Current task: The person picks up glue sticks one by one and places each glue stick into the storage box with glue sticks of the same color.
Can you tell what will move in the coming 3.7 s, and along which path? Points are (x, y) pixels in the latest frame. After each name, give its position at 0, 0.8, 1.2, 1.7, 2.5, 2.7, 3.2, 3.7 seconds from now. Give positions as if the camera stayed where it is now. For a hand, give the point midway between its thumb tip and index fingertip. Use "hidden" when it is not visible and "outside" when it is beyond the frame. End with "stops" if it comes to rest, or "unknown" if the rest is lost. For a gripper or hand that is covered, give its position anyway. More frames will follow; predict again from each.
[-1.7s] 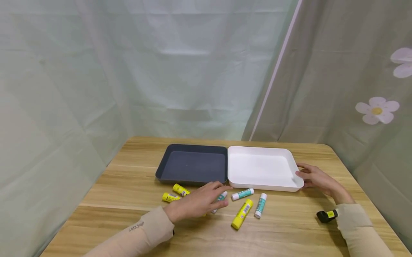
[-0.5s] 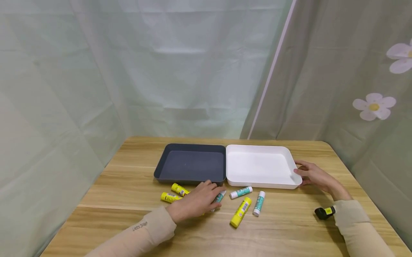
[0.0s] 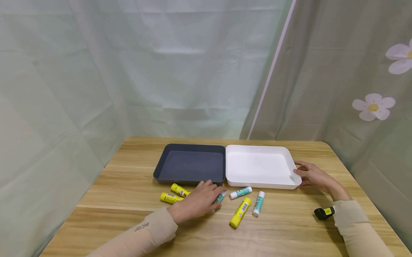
teal and white glue stick: (220, 198) (221, 197) (221, 192) (219, 188) (221, 188) (221, 188) (222, 182) (227, 171)
left hand: (217, 198) (217, 197) (216, 192) (215, 188) (216, 188) (215, 188) (216, 182) (219, 172)

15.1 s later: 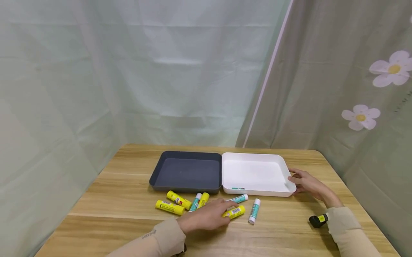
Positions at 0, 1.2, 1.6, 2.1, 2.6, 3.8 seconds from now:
yellow glue stick: (233, 213) (228, 200) (222, 192) (214, 182) (203, 172) (193, 162)
left hand: (228, 214) (222, 200) (216, 192) (208, 183) (197, 172) (187, 162)

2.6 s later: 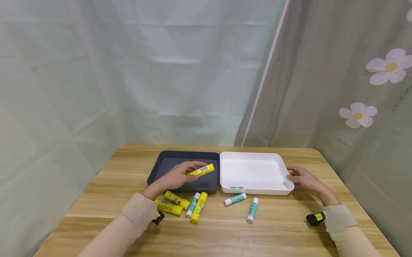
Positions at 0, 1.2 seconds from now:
yellow glue stick: (201, 171) (191, 162)
left hand: (195, 172) (185, 161)

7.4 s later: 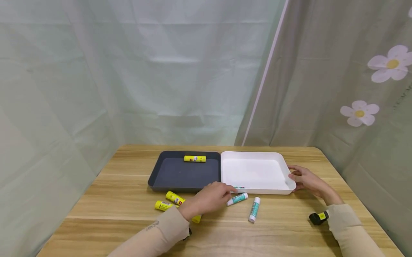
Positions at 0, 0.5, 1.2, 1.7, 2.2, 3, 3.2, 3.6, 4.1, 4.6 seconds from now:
teal and white glue stick: (237, 199) (238, 199) (236, 200) (235, 201) (234, 202) (233, 187) (233, 182) (234, 175) (239, 167) (239, 164)
left hand: (228, 196) (231, 200) (227, 201) (226, 201) (225, 202) (226, 188) (225, 183) (227, 176) (231, 167) (231, 164)

